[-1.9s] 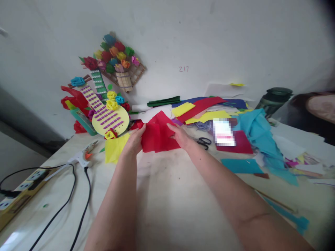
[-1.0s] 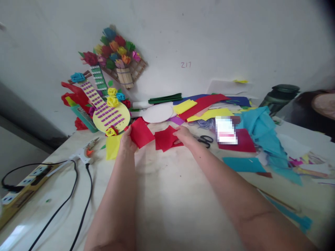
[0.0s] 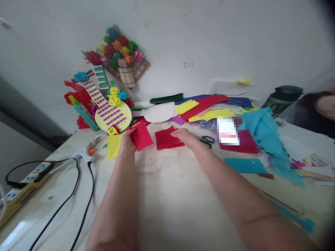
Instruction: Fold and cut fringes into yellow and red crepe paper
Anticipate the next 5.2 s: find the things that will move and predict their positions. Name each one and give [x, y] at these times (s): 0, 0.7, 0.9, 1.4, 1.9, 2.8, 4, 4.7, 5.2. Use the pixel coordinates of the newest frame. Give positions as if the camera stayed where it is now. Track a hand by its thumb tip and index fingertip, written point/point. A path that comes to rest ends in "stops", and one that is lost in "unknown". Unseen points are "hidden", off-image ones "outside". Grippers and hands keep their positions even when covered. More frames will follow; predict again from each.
red crepe paper stack: [167, 138] [168, 139] [169, 138] [172, 138] [171, 139] [171, 138] [171, 145] stops
red crepe paper square: [144, 142] [147, 154] [148, 157] [148, 157] [148, 157] [148, 157] [148, 157] [151, 151] [154, 143]
right hand: [171, 135]/[171, 134] [171, 133]/[172, 134] [171, 134]/[173, 137] [180, 133]/[182, 137] [181, 138]/[181, 138] [181, 138]/[181, 137] [162, 143]/[163, 134] unknown

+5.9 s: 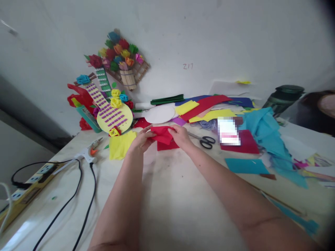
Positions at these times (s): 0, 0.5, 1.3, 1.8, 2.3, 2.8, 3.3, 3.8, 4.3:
red crepe paper square: [162, 135] [163, 132] [168, 132] [163, 123] [164, 126] [165, 129] [167, 136] [169, 138] [170, 139]
left hand: [156, 135]/[153, 125] [159, 131]/[157, 131] [164, 139]/[163, 136] [151, 121]/[149, 123] [155, 126]/[154, 126] [158, 128]/[155, 133] [158, 135]/[155, 139] [158, 137]/[155, 141] [158, 138]/[156, 141]
right hand: [169, 129]/[166, 129] [170, 129]/[171, 119] [181, 118]/[178, 118] [180, 117]/[179, 117] [175, 124]/[175, 115] [176, 126]/[178, 128] [177, 137]/[180, 136] [180, 138]/[182, 140] [180, 139]/[183, 139]

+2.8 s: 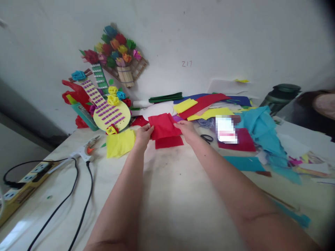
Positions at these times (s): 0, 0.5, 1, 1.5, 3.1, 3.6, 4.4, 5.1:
red crepe paper square: [163, 127] [165, 135] [167, 136] [168, 138] [169, 137] [169, 137] hidden hidden
left hand: [156, 126]/[153, 131] [156, 133]/[153, 137] [156, 135]/[153, 139] [156, 136]/[154, 139] [156, 137]/[158, 132] [156, 136]/[156, 131] [182, 147]/[179, 136] [176, 146]/[177, 138]
right hand: [174, 124]/[176, 126] [175, 135]/[178, 134] [178, 136]/[180, 138] [178, 137]/[181, 137] [179, 136]/[181, 135] [179, 134]/[181, 134] [180, 134]/[181, 134] [165, 132]/[167, 129]

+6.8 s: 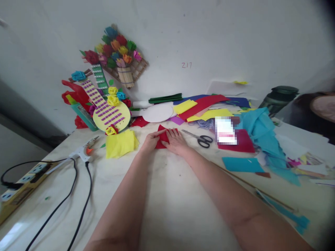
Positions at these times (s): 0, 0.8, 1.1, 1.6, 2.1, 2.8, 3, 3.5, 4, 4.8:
red crepe paper stack: [164, 137] [165, 137] [164, 135] [161, 130] [165, 130] [166, 131] [166, 133] [168, 135] stops
left hand: [160, 139]/[165, 130] [163, 138]/[164, 132] [159, 136]/[159, 129] [155, 135]/[156, 125] [152, 135]/[155, 125] [153, 136]/[156, 127] [155, 137]/[158, 128] [157, 139]/[160, 130] [158, 140]/[164, 129] [172, 141]/[174, 135]
right hand: [162, 141]/[167, 131] [162, 141]/[167, 131] [171, 128]/[173, 125] [176, 125]/[176, 123] [176, 120]/[168, 125] [173, 126]/[174, 128] [174, 127]/[175, 128] [176, 134]/[175, 131] [175, 134]/[178, 127] [177, 131]/[176, 128]

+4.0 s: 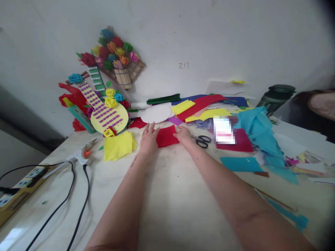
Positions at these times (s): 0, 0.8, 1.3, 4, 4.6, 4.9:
long red crepe paper strip: [199, 105] [199, 105] [199, 105] [196, 109] stops
left hand: [156, 141]/[162, 130] [170, 142]/[172, 136] [163, 133]/[164, 136] unknown
right hand: [173, 135]/[176, 127] [175, 132]/[174, 128] [179, 132]/[176, 130] [195, 121]/[196, 119] [178, 128]/[181, 131] [176, 130]/[177, 132]

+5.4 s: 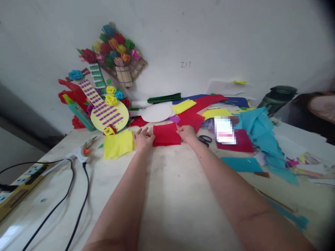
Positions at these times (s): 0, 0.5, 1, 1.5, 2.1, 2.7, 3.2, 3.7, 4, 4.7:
left hand: [153, 136]/[152, 138] [153, 138]/[152, 139] [153, 139]/[153, 140] [153, 138]/[153, 140] [154, 138]/[155, 132] [160, 143]/[168, 138] [159, 142]/[166, 137] [151, 140]/[156, 133] [165, 136]/[165, 129] [160, 140]/[158, 133]
right hand: [177, 131]/[178, 133] [177, 133]/[178, 135] [177, 135]/[178, 136] [178, 134]/[179, 136] [178, 134]/[178, 132] [170, 132]/[168, 127] [162, 140]/[162, 132] [161, 142]/[163, 134] [161, 144]/[162, 134] [165, 142]/[166, 132]

